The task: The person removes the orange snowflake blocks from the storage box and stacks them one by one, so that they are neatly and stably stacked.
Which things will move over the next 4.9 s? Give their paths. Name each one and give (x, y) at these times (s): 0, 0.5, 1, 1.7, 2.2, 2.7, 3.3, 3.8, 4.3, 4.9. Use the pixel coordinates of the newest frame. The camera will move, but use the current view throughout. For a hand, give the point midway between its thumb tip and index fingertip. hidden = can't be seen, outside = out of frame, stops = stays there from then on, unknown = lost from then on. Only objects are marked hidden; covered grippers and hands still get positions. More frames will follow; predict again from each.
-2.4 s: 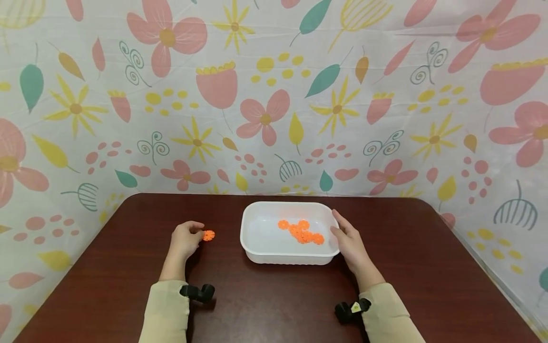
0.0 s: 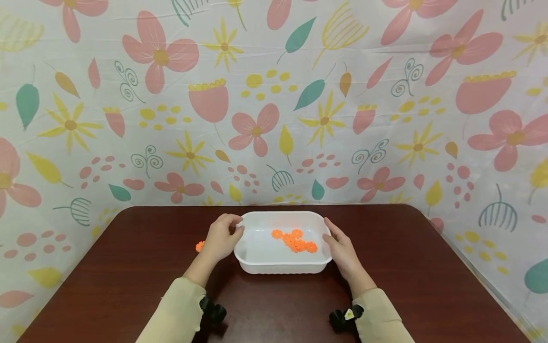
left hand: (252, 224) (268, 223) (281, 222) (288, 226) (285, 228) (286, 236) (287, 244) (286, 243) (287, 235) (280, 229)

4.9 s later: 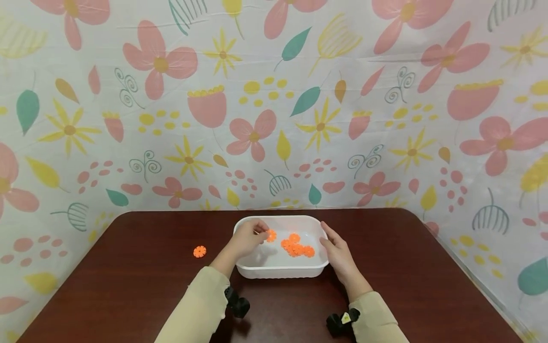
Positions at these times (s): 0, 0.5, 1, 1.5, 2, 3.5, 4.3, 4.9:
orange snowflake block: (271, 235) (261, 233) (248, 231) (235, 229) (221, 233) (198, 247) stops
left hand: (278, 233) (269, 229) (255, 227) (242, 226) (227, 230) (203, 243) (201, 241) (207, 232)

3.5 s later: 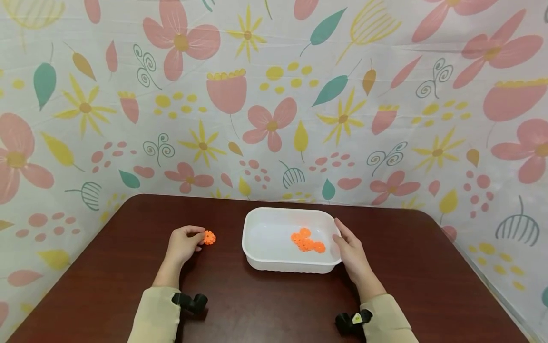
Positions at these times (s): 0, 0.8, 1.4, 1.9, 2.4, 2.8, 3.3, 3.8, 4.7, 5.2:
left hand: (213, 232) (212, 231) (219, 222) (239, 219) (258, 218) (266, 219) (278, 222) (294, 228) (306, 230) (304, 236)

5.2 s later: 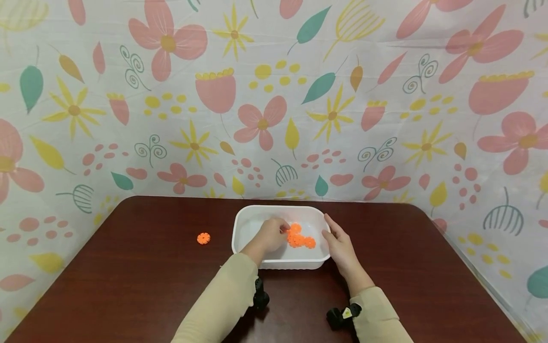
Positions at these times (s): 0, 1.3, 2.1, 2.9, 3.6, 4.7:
orange snowflake block: (290, 235) (291, 240) (290, 238) (282, 233) (268, 223) (249, 214)
left hand: (297, 232) (300, 242) (295, 235) (288, 228) (275, 221) (255, 213)

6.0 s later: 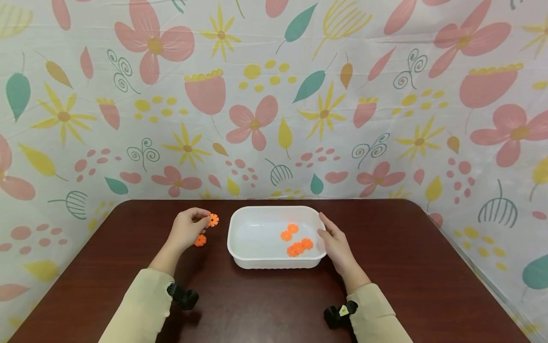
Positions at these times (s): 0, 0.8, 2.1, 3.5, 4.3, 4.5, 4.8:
orange snowflake block: (213, 219) (200, 231) (199, 238) stops
left hand: (219, 217) (205, 227) (203, 234) (208, 223) (250, 219) (259, 221) (270, 222)

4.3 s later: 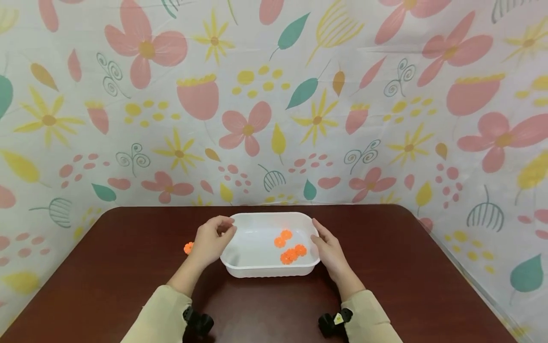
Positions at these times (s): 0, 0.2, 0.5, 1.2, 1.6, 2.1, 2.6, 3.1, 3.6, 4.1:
orange snowflake block: (292, 254) (292, 254) (292, 254) (292, 254) (292, 254) (292, 254) (290, 252) (286, 250) (281, 245) (268, 238)
left hand: (244, 224) (253, 226) (264, 228) (281, 235) (294, 241) (305, 252) (300, 253) (293, 248) (289, 243) (276, 236)

